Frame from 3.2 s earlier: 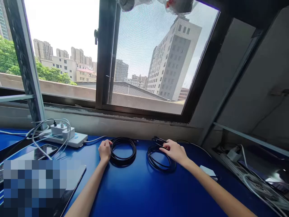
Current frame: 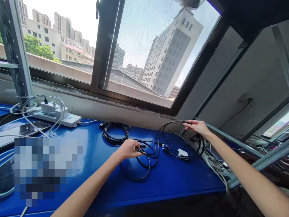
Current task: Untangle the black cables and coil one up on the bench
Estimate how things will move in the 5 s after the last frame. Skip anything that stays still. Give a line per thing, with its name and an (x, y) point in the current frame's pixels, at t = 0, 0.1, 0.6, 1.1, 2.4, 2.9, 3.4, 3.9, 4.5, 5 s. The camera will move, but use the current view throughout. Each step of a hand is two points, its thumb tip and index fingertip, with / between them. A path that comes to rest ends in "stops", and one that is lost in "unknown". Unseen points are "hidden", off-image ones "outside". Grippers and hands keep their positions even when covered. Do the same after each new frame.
black HDMI cable: (182, 140) (181, 143) (181, 145) (186, 147) (159, 155) (165, 148) (179, 141) (184, 137) (175, 153) (172, 161)
black HDMI cable: (140, 160) (140, 159) (141, 160) (146, 153) (139, 143) (132, 122) (142, 129) (143, 151) (142, 146) (146, 142)
left hand: (145, 155)/(135, 154) (143, 167)/(138, 157) (150, 144)/(148, 143) (137, 123)/(136, 125) (132, 120)/(128, 122) (121, 100)/(118, 95) (131, 108)/(133, 107) (158, 131)/(150, 139) (141, 104)/(142, 113) (147, 95)/(149, 105)
right hand: (178, 123)/(180, 123) (176, 125)/(178, 126) (173, 129)/(168, 126) (188, 128)/(182, 125) (146, 158)/(144, 157) (166, 142)/(164, 144) (186, 125)/(180, 127) (187, 115)/(180, 116) (173, 132)/(171, 130) (157, 138)/(158, 124)

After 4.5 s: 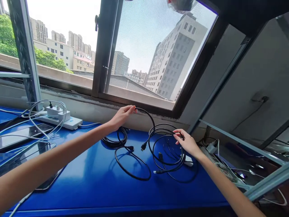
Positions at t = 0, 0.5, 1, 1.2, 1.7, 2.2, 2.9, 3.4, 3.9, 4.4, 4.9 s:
black HDMI cable: (174, 157) (169, 165) (169, 165) (169, 165) (169, 165) (169, 165) (169, 165) (169, 165) (190, 170) (243, 116) (144, 109)
black HDMI cable: (135, 148) (140, 144) (144, 135) (145, 135) (153, 130) (142, 135) (144, 138) (143, 143) (145, 145) (151, 146) (143, 142)
left hand: (135, 105)/(136, 114) (141, 96)/(143, 105) (137, 109)/(138, 107) (149, 129)/(149, 136) (155, 131)/(153, 135) (134, 115)/(132, 121) (133, 117)/(131, 119) (136, 158)/(139, 146) (143, 160)/(141, 153) (161, 144)/(159, 140) (134, 94)/(133, 104)
right hand: (172, 134)/(171, 132) (154, 141)/(156, 126) (161, 114)/(156, 115) (166, 104)/(160, 107) (162, 101)/(159, 105) (155, 135)/(149, 136) (158, 118)/(150, 119) (170, 163)/(179, 157) (191, 159)/(185, 159) (246, 119)/(218, 117) (149, 95)/(138, 95)

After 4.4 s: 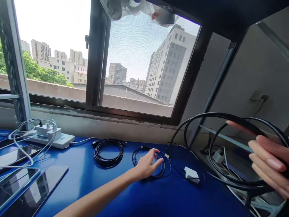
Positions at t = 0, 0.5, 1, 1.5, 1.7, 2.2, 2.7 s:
black HDMI cable: (239, 151) (125, 133) (104, 116) (112, 105) (113, 117) (121, 115) (123, 110)
black HDMI cable: (150, 162) (137, 156) stops
left hand: (160, 160)/(159, 155) (119, 112)/(121, 122) (97, 101)/(102, 111) (120, 110)/(120, 125) (115, 106)/(115, 119) (106, 115)/(105, 112) (89, 102)/(89, 107)
right hand: (249, 134)/(218, 129) (130, 116)/(125, 112) (122, 106)/(128, 109) (143, 116)/(149, 111) (125, 113)/(135, 110) (131, 104)/(143, 101) (136, 107)/(148, 101)

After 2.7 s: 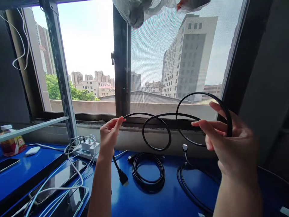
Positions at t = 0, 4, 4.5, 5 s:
black HDMI cable: (174, 124) (184, 147) (169, 131) (163, 156)
left hand: (126, 117)/(126, 121) (133, 152)/(134, 144) (121, 120)/(114, 122) (159, 133)/(150, 114)

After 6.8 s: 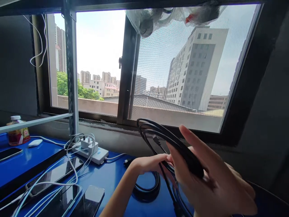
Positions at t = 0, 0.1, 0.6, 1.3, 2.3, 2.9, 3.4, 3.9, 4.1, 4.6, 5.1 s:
black HDMI cable: (168, 151) (169, 145) (163, 127) (157, 134) (155, 142) (159, 142) (154, 149) (152, 150) (152, 148) (147, 167) (149, 177)
left hand: (174, 153)/(177, 165) (170, 147)/(174, 159) (148, 121)/(145, 133) (154, 126)/(143, 136) (144, 120)/(145, 116) (159, 127)/(149, 135) (157, 129)/(145, 136) (152, 128)/(143, 138) (152, 131)/(143, 137) (138, 157)/(139, 152) (140, 162)/(138, 159)
right hand: (170, 146)/(181, 131) (171, 145)/(185, 130) (179, 124)/(187, 109) (165, 126)/(169, 117) (169, 126)/(165, 120) (171, 125)/(167, 119) (166, 127)/(159, 127) (152, 131)/(156, 129) (157, 125)/(160, 128) (151, 153)/(154, 153) (153, 167)/(154, 163)

